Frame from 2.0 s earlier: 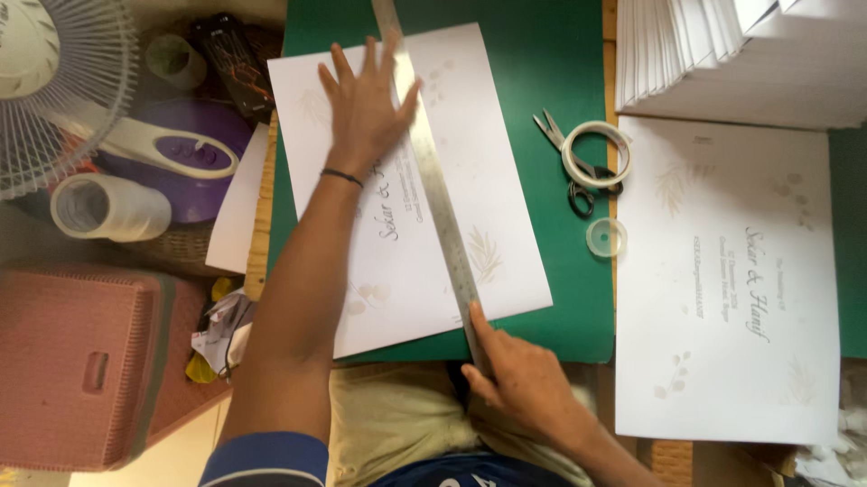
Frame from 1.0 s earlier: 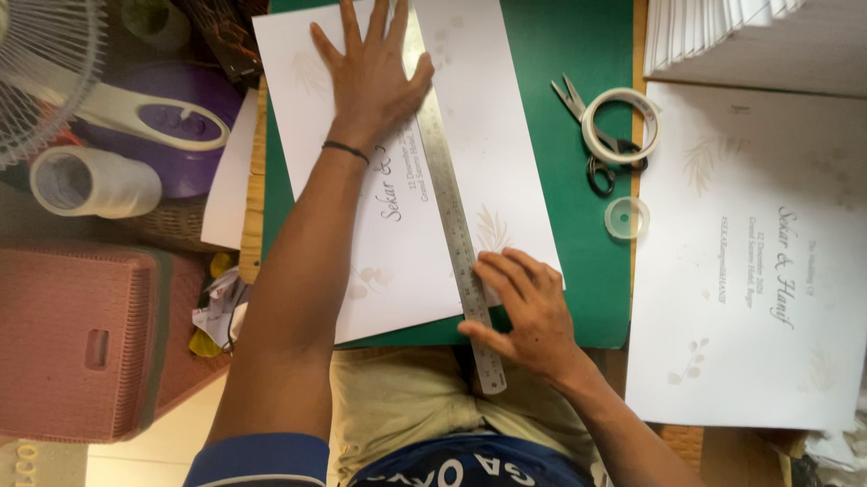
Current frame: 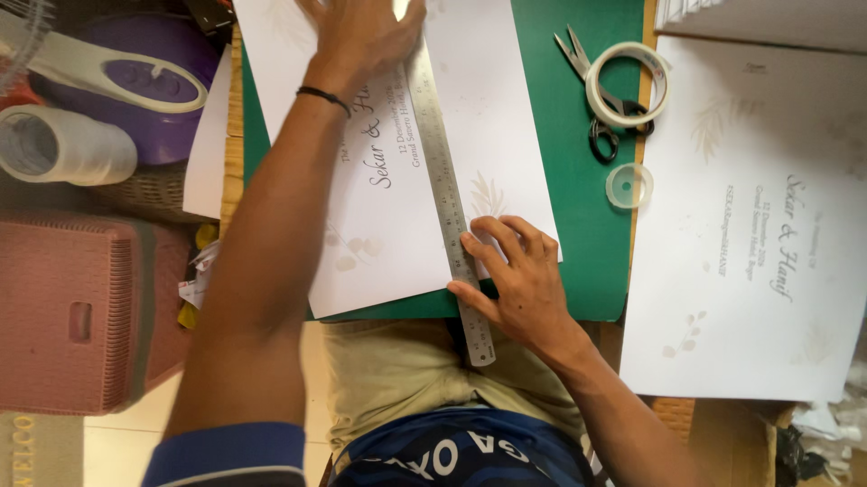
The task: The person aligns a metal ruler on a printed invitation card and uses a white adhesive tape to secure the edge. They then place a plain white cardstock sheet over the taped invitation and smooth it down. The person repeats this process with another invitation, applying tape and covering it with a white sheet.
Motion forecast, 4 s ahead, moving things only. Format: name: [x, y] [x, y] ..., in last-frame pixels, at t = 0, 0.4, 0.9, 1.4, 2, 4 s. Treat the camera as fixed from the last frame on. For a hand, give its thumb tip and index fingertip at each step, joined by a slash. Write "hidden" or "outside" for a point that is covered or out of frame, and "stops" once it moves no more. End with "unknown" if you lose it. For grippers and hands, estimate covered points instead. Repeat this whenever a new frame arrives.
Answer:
metal ruler: [433, 152] [440, 154] [444, 158] [452, 158] [446, 170] [437, 162]
printed wedding invitation sheet: [404, 135] [404, 135] [401, 129] [406, 134] [409, 123] [369, 134]
small round clear plastic cap: [629, 187] [629, 187] [629, 187] [629, 187] [629, 187] outside
left hand: [428, 2]/outside [444, 166]/[409, 21] [445, 175]/[408, 27] [444, 177]/[421, 46] [432, 116]/[381, 28] [451, 224]/[411, 73]
right hand: [452, 287]/[469, 239] [472, 287]/[477, 235] [632, 214]/[522, 202] outside [478, 379]/[491, 308] [441, 22]/[449, 22]

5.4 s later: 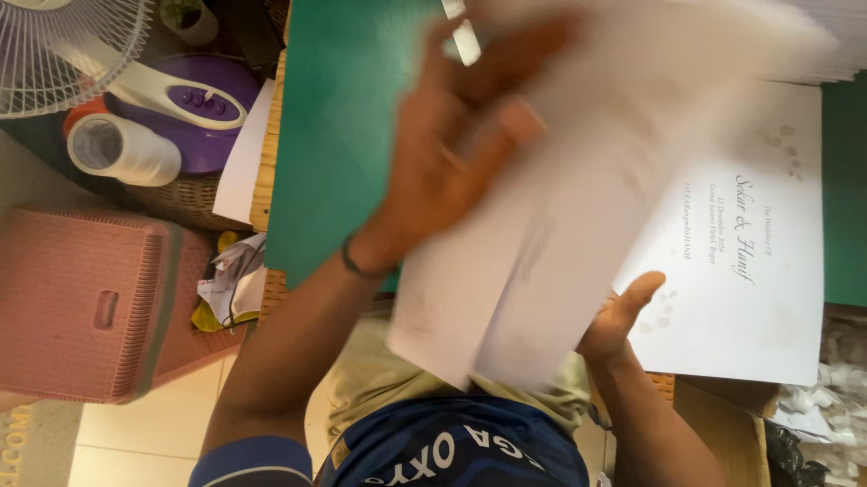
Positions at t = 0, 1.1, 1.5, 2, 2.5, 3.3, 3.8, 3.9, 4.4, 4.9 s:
metal ruler: [463, 38] [432, 139] [437, 139] [440, 142] [446, 149] [447, 160] [451, 157] [451, 162] [451, 150] [459, 152]
printed wedding invitation sheet: [569, 183] [392, 155] [391, 159] [391, 159] [391, 159] [396, 160] [405, 160] [403, 159] [405, 149] [392, 142]
left hand: [510, 147]/[489, 69] [430, 69]/[408, 19] [429, 67]/[410, 10] unknown
right hand: [539, 290]/[552, 247] [453, 312]/[463, 264] [458, 303]/[468, 262] [459, 295]/[478, 239] [462, 294]/[479, 244] [539, 243]/[506, 225] [438, 35]/[437, 51] [465, 50]/[442, 47] [497, 330]/[477, 302] [494, 316]/[493, 257]

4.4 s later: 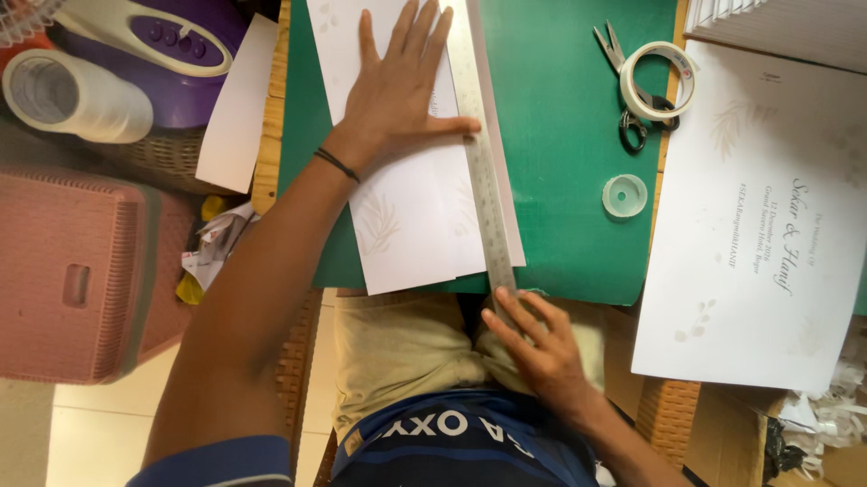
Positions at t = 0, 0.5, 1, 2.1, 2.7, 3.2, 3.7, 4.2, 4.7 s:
metal ruler: [478, 146] [487, 148] [478, 140] [467, 169] [493, 162] [527, 140] stops
printed wedding invitation sheet: [413, 124] [401, 119] [398, 122] [400, 137] [399, 133] [449, 172] [778, 266] outside hidden
small round clear plastic cap: [625, 196] [625, 196] [596, 205] [462, 4] [640, 184] stops
left hand: [482, 131]/[443, 9] [482, 147]/[484, 59] [483, 174]/[475, 55] [481, 210]/[441, 73] [500, 212]/[477, 90] [457, 323]/[471, 286] [493, 307]/[502, 258] [461, 243]/[466, 208] [458, 235]/[463, 208]
right hand: [506, 334]/[489, 308] [506, 322]/[509, 259] [585, 232]/[578, 209] [468, 35]/[469, 32] [534, 316]/[529, 295] [506, 336]/[500, 324] [731, 391]/[693, 396] [630, 369]/[621, 337] [647, 376]/[633, 339]

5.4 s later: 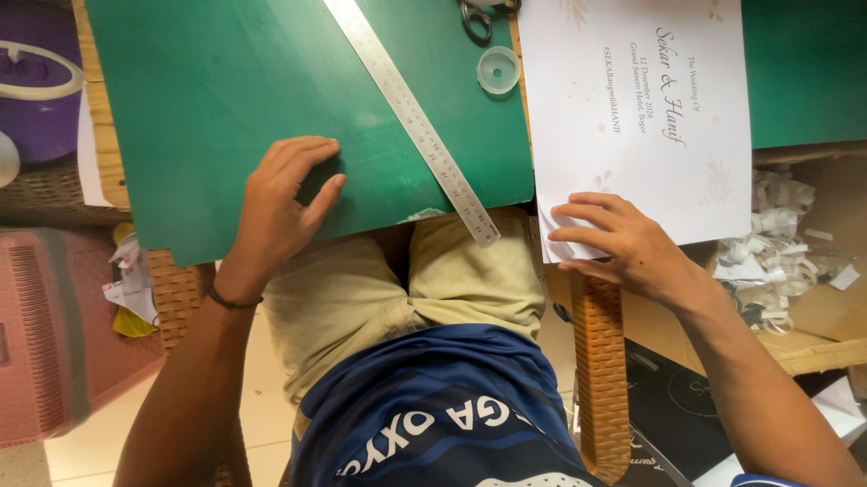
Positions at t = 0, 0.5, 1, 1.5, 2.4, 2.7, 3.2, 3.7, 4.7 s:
printed wedding invitation sheet: [639, 89] [642, 83] [713, 231] [234, 223] [209, 186] stops
white tape roll: outside outside outside outside [409, 226] [414, 209] [449, 270] [459, 263] [451, 249]
left hand: [340, 177]/[333, 147] [339, 177]/[332, 147] [426, 250]/[436, 189] [58, 275]/[80, 271] [166, 172]/[155, 142] [362, 125]/[369, 127] outside outside [355, 105]/[356, 71]
right hand: [567, 266]/[553, 239] [576, 251]/[562, 216] [607, 228]/[594, 202] [474, 13]/outside [434, 265]/[420, 258] [443, 266]/[429, 239] [455, 260]/[452, 242] [458, 254]/[453, 245] [453, 256]/[444, 236]

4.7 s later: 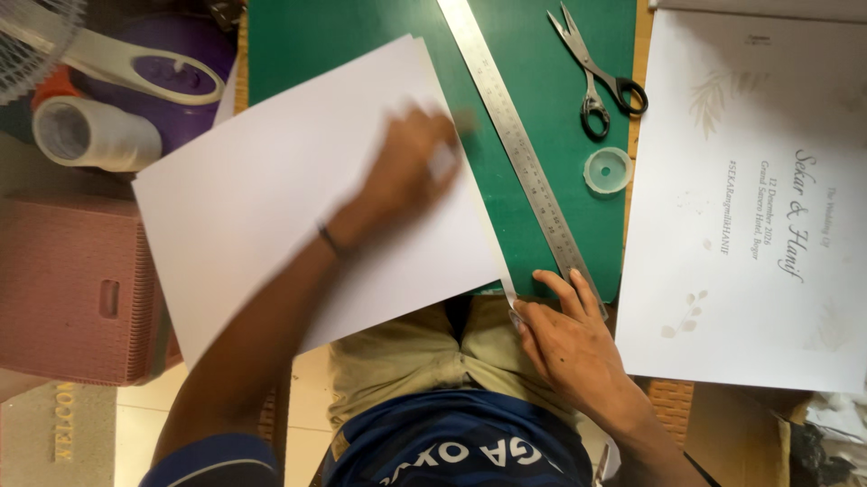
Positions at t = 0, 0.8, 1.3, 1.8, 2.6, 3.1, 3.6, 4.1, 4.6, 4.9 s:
printed wedding invitation sheet: [318, 200] [318, 200] [299, 227] [299, 226] [332, 238] [332, 238] [319, 240] [378, 212] [332, 219] [305, 215]
white tape roll: [522, 322] [528, 313] [535, 276] [535, 276] [548, 351] [637, 164] [628, 93] stops
black-handled scissors: [589, 68] [589, 68] [600, 92] [570, 255] [552, 68] [537, 67] stops
left hand: [459, 159]/[469, 131] [514, 282]/[518, 269] [512, 257]/[494, 271] [511, 252]/[493, 261] [528, 324]/[514, 312] [512, 311]/[500, 238] [499, 301]/[497, 250] [286, 236]/[302, 204] [195, 338]/[217, 327] [177, 344]/[199, 336]
right hand: [520, 325]/[515, 301] [603, 147]/[619, 112] [624, 128]/[627, 82] [627, 249]/[582, 222] [579, 114]/[596, 83] [592, 201]/[603, 198] [510, 260]/[500, 233] [517, 286]/[507, 253] [462, 413]/[457, 414] [439, 392]/[429, 385]

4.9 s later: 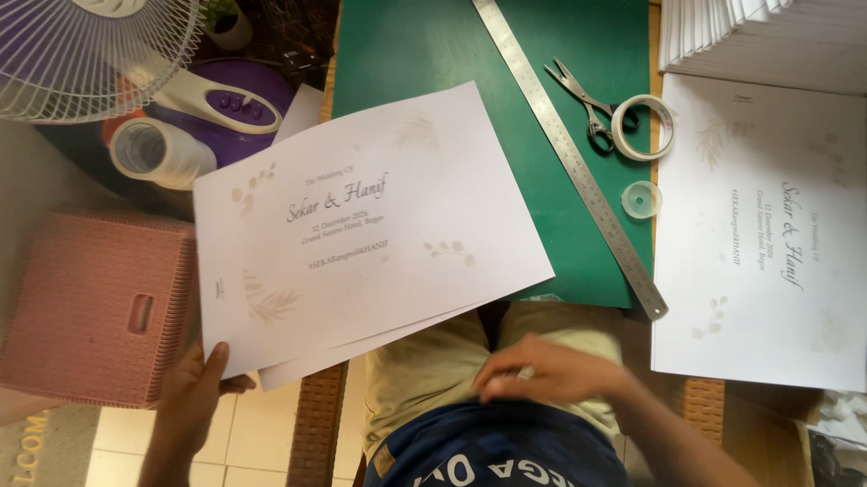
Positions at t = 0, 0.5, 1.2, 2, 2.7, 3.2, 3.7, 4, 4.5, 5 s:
printed wedding invitation sheet: [359, 227] [359, 241] [359, 241] [359, 241] [359, 241] [359, 241] [359, 241] [359, 241] [347, 239] [341, 237]
white tape roll: [642, 129] [626, 138] [532, 297] [548, 323] [547, 326] [549, 326] [556, 309] [554, 297] [552, 268] [549, 282]
black-handled scissors: [589, 103] [589, 103] [589, 103] [589, 103] [589, 103] [589, 103] [589, 103] [574, 103] [585, 226] [609, 174]
left hand: [224, 346]/[242, 342] [211, 348]/[176, 344] [494, 192]/[493, 194] [449, 93]/[448, 92] [443, 86]/[428, 100] [487, 188]/[501, 168] [535, 288]/[538, 274] [533, 273]/[525, 272] [527, 249]/[514, 259] [527, 260]/[514, 264]
right hand: [496, 373]/[482, 373] [604, 177]/[612, 170] [538, 343]/[541, 305] [549, 317]/[545, 296] [551, 308]/[543, 290] [548, 310]/[540, 287] [577, 233]/[575, 222] [593, 138]/[600, 107] [625, 239]/[596, 211] [640, 200]/[632, 165]

